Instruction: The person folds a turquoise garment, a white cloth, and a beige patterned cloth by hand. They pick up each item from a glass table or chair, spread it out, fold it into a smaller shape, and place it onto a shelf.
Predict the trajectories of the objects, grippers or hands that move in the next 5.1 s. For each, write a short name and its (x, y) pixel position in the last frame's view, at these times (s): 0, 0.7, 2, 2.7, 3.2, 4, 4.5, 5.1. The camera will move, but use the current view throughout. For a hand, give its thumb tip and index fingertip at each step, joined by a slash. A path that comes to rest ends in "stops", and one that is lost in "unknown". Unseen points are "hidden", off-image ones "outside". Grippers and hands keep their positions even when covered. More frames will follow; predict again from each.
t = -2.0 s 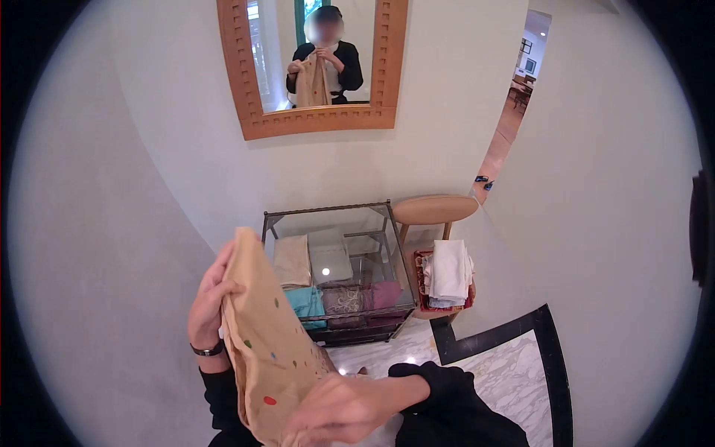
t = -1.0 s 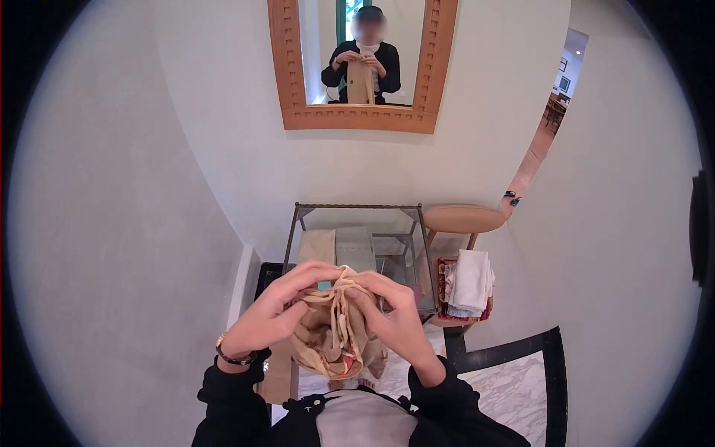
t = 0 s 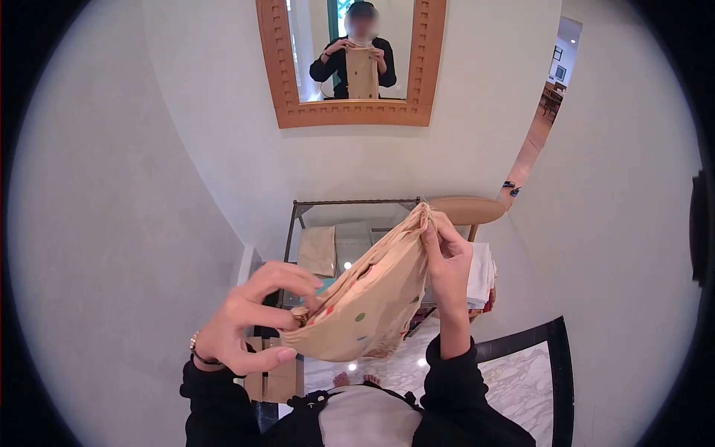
beige cloth with colorful dots: (366, 302) (337, 280) (284, 269) (269, 280) (261, 293) (236, 290) (202, 277) (211, 191)
left hand: (292, 343)/(296, 336) (251, 255)/(242, 240) (187, 238)/(196, 226) (217, 271)/(207, 240) (218, 274)/(214, 263) (167, 267)/(167, 257) (130, 232)/(126, 213) (192, 74)/(196, 64)
right hand: (424, 225)/(415, 221) (409, 203)/(393, 197) (295, 185)/(285, 177) (300, 186)/(292, 186) (285, 194)/(278, 195) (220, 209)/(219, 207) (173, 186)/(174, 184) (248, 59)/(243, 60)

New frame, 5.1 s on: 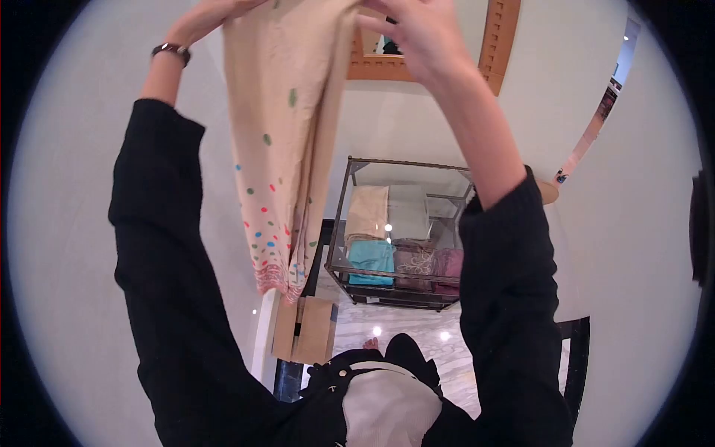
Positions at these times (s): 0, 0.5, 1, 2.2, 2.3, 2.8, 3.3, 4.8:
beige cloth with colorful dots: (283, 129) (483, 128) (561, 180) (423, 183) (404, 201) (379, 215) (396, 226) (431, 240)
left hand: (262, 1)/outside (514, 44)/(520, 33) (592, 119)/(591, 121) (352, 140)/(358, 134) (333, 168)/(339, 162) (317, 184)/(325, 181) (332, 211)/(342, 224) (346, 246)/(342, 238)
right hand: outside (594, 93)/(585, 88) (641, 170)/(638, 164) (376, 164)/(372, 156) (345, 188)/(343, 182) (311, 240)/(308, 231) (447, 246)/(458, 233) (507, 236)/(505, 235)

